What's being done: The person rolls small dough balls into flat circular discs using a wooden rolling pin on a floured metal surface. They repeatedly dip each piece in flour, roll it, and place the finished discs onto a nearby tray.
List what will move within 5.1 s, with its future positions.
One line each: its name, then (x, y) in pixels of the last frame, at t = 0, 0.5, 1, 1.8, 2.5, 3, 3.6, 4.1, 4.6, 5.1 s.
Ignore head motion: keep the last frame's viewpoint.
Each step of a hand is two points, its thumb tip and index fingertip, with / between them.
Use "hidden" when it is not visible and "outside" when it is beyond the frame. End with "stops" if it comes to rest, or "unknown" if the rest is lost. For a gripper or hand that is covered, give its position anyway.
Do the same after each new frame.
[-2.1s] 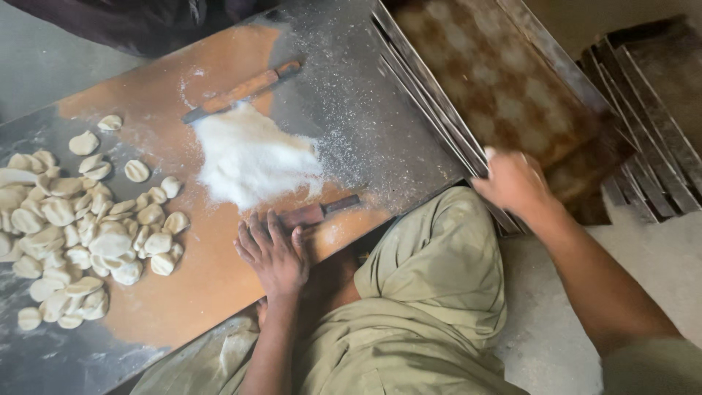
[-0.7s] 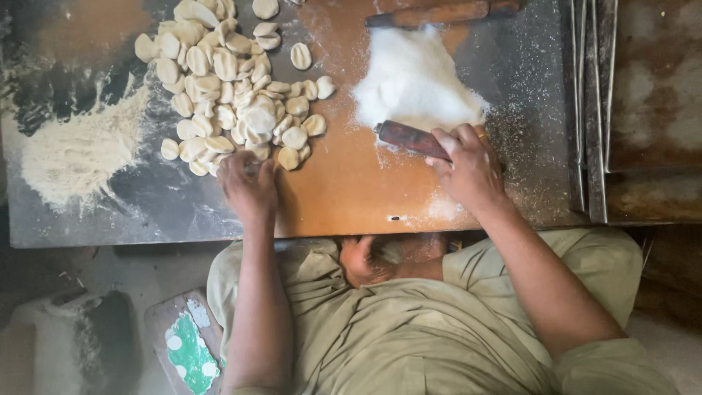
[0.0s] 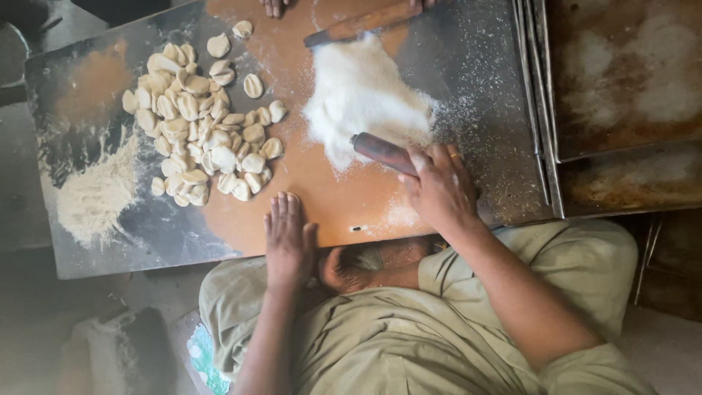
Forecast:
dark wooden rolling pin: (404, 161) (388, 225) (386, 229) (391, 225) (369, 197) (380, 211) (385, 185) (384, 190) stops
dough piece: (287, 197) (342, 153) (353, 158) (375, 191) (354, 195) (357, 184) (427, 156) (627, 102) (589, 119) (580, 115)
left hand: (307, 220)/(289, 196) (354, 170)/(343, 144) (372, 196)/(366, 165) (368, 191)/(367, 179) (335, 145)/(334, 144) (350, 179)/(344, 172) (406, 196)/(385, 164) (405, 197)/(390, 167) (402, 195)/(387, 169) (377, 199)/(364, 171)
right hand: (403, 184)/(409, 152) (398, 234)/(385, 215) (401, 240)/(395, 219) (402, 240)/(395, 210) (374, 213)/(384, 190) (396, 222)/(393, 194) (424, 160)/(427, 145) (643, 101)/(650, 63) (599, 115)/(612, 73) (600, 115)/(613, 95)

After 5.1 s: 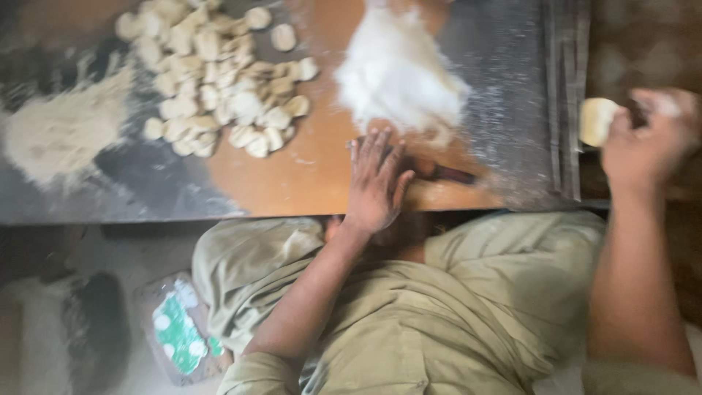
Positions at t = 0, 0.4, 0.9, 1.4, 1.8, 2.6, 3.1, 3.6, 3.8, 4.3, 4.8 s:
dark wooden rolling pin: (411, 166) (409, 155) (410, 192) (409, 202) (407, 198) (395, 202) (398, 182) (411, 210) (384, 204) (417, 171) (434, 146)
dough piece: hidden (240, 140) (351, 147) (411, 117) (408, 159) (408, 159) (408, 159) (597, 88) (676, 125) (656, 122) (656, 122)
left hand: (405, 176)/(398, 146) (279, 166)/(266, 149) (336, 150)/(332, 143) (399, 170)/(398, 131) (392, 179)/(384, 139) (366, 159)/(363, 154) (377, 142)/(378, 136) (547, 108)/(564, 101) (627, 159)/(652, 130) (291, 155)/(254, 135) (267, 180)/(255, 159)
right hand: (617, 122)/(633, 106) (411, 170)/(415, 137) (411, 207)/(408, 180) (418, 215)/(408, 191) (413, 208)/(416, 182) (416, 216)/(414, 192) (406, 198)/(415, 175) (418, 205)/(410, 174) (400, 210)/(398, 189) (429, 185)/(429, 161) (430, 169)/(442, 140)

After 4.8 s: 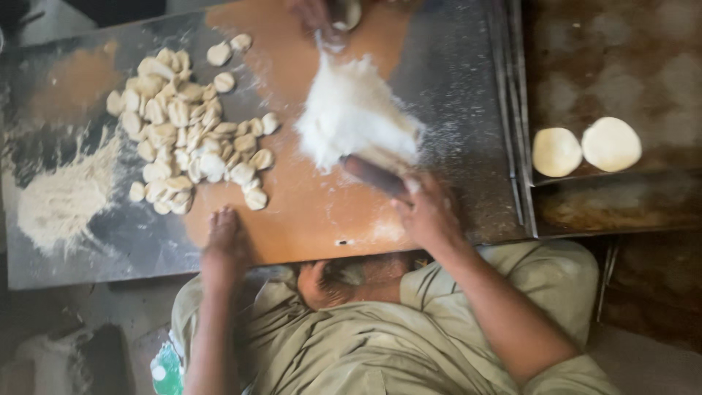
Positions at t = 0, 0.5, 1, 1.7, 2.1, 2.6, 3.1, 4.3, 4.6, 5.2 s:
dark wooden rolling pin: (393, 184) (369, 245) (371, 250) (368, 234) (357, 223) (358, 238) hidden (383, 173) (388, 182) (364, 251)
dough piece: (223, 213) (280, 200) (348, 185) (353, 208) (353, 208) (353, 208) (619, 105) (638, 135) (641, 140) (641, 140)
dough piece: (256, 199) (256, 199) (256, 199) (256, 199) (256, 199) (256, 199) (256, 199) (253, 207) (266, 212) (307, 209)
left hand: (239, 229)/(227, 211) (356, 189)/(355, 165) (368, 221)/(358, 185) (348, 204)/(346, 186) (326, 186)/(321, 186) (332, 214)/(334, 197) (578, 136)/(598, 116) (266, 217)/(250, 198) (269, 208)/(267, 197) (352, 209)/(341, 175)
right hand: (391, 208)/(400, 178) (382, 256)/(370, 231) (383, 257)/(381, 238) (382, 241)/(380, 219) (372, 237)/(376, 217) (372, 250)/(374, 226) (382, 251)/(368, 232) (397, 198)/(401, 167) (395, 202)/(403, 178) (380, 258)/(367, 238)

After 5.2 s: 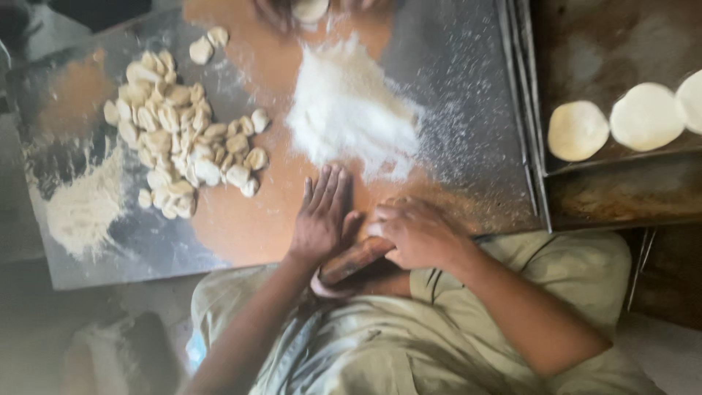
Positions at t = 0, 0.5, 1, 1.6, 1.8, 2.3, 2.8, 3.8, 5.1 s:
dark wooden rolling pin: (371, 250) (364, 227) (373, 224) (357, 206) (363, 201) (371, 226) (380, 236) (373, 229) (381, 245)
dough piece: (304, 212) (344, 209) (344, 209) (344, 209) (344, 209) (359, 219) (596, 61) (570, 73) (570, 73)
left hand: (356, 205)/(341, 168) (349, 203)/(329, 168) (349, 191)/(346, 175) (318, 165)/(312, 167) (321, 150)/(319, 150) (345, 224)/(349, 203) (555, 80)/(553, 62) (346, 144)/(327, 119) (377, 202)/(366, 162)
right hand: (389, 256)/(372, 236) (382, 240)/(379, 216) (389, 236)/(385, 205) (369, 223)/(375, 198) (367, 218)/(376, 193) (382, 239)/(385, 215) (403, 240)/(391, 221) (389, 242)/(384, 215) (402, 243)/(384, 230)

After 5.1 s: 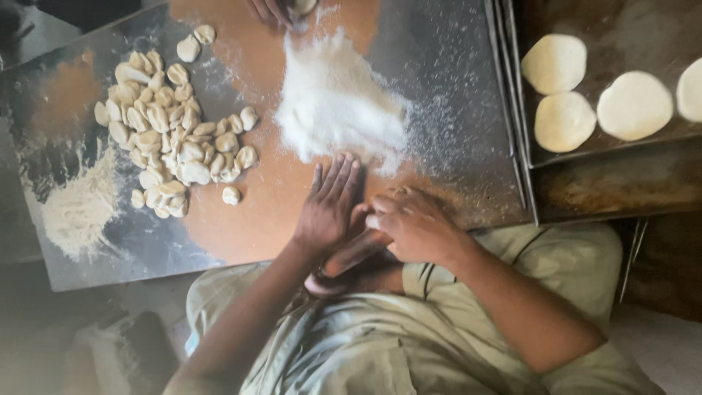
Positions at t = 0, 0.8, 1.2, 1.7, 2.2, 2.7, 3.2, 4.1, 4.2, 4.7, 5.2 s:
dark wooden rolling pin: (371, 241) (357, 196) (363, 237) (345, 203) (367, 218) (372, 202) (378, 188) (366, 240) (367, 239) (363, 200) (369, 231)
dough piece: (349, 159) (344, 204) (341, 202) (335, 206) (349, 208) (631, 45) (622, 42) stops
dough piece: (231, 195) (231, 195) (231, 195) (231, 195) (231, 195) (231, 195) (231, 195) (231, 195) (231, 195) (231, 195) (357, 195)
left hand: (365, 198)/(353, 159) (318, 146)/(307, 127) (331, 189)/(330, 183) (312, 151)/(309, 145) (340, 207)/(345, 196) (603, 105)/(621, 67) (266, 199)/(230, 185) (353, 196)/(337, 157) (352, 196)/(341, 157) (335, 164)/(307, 126) (348, 189)/(341, 168)
right hand: (391, 239)/(373, 226) (364, 210)/(370, 186) (383, 247)/(373, 223) (356, 221)/(365, 196) (385, 230)/(377, 205) (389, 219)/(387, 202) (398, 200)/(392, 178) (391, 239)/(371, 221) (388, 242)/(371, 222) (364, 216)/(367, 189) (385, 242)/(379, 210)

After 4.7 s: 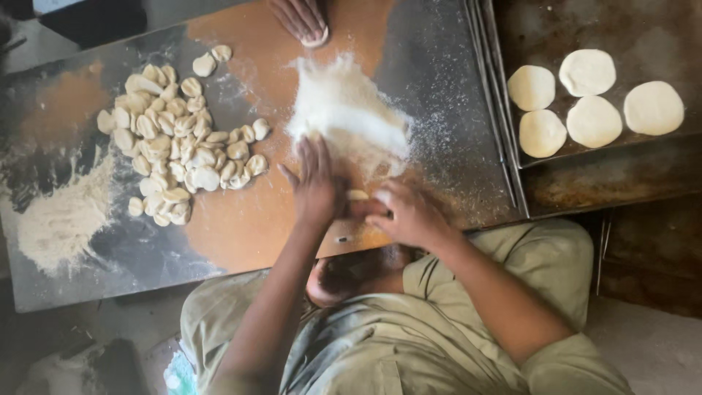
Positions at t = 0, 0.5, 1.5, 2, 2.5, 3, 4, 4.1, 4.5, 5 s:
dark wooden rolling pin: (367, 207) (373, 237) (363, 244) (373, 225) (382, 207) (361, 238) (368, 250) (370, 248) (375, 238) (364, 219)
dough piece: (356, 196) (360, 204) (352, 212) (667, 64) (643, 64) (620, 64) stops
dough piece: hidden hidden hidden hidden hidden (278, 188) (372, 166) (371, 169) (354, 207) (352, 202)
left hand: (339, 176)/(316, 139) (353, 198)/(346, 178) (349, 197)/(349, 194) (636, 134)/(641, 75) (283, 176)/(256, 157) (262, 182)/(264, 170) (371, 203)/(371, 167) (372, 204)/(374, 167) (357, 223)/(346, 189) (335, 183)/(335, 171)
right hand: (370, 220)/(373, 195) (388, 247)/(381, 217) (381, 244)/(368, 230) (358, 240)/(352, 231) (401, 222)/(396, 197) (378, 246)/(367, 224) (395, 250)/(377, 234) (394, 249)/(374, 232) (384, 249)/(372, 226) (374, 232)/(377, 203)

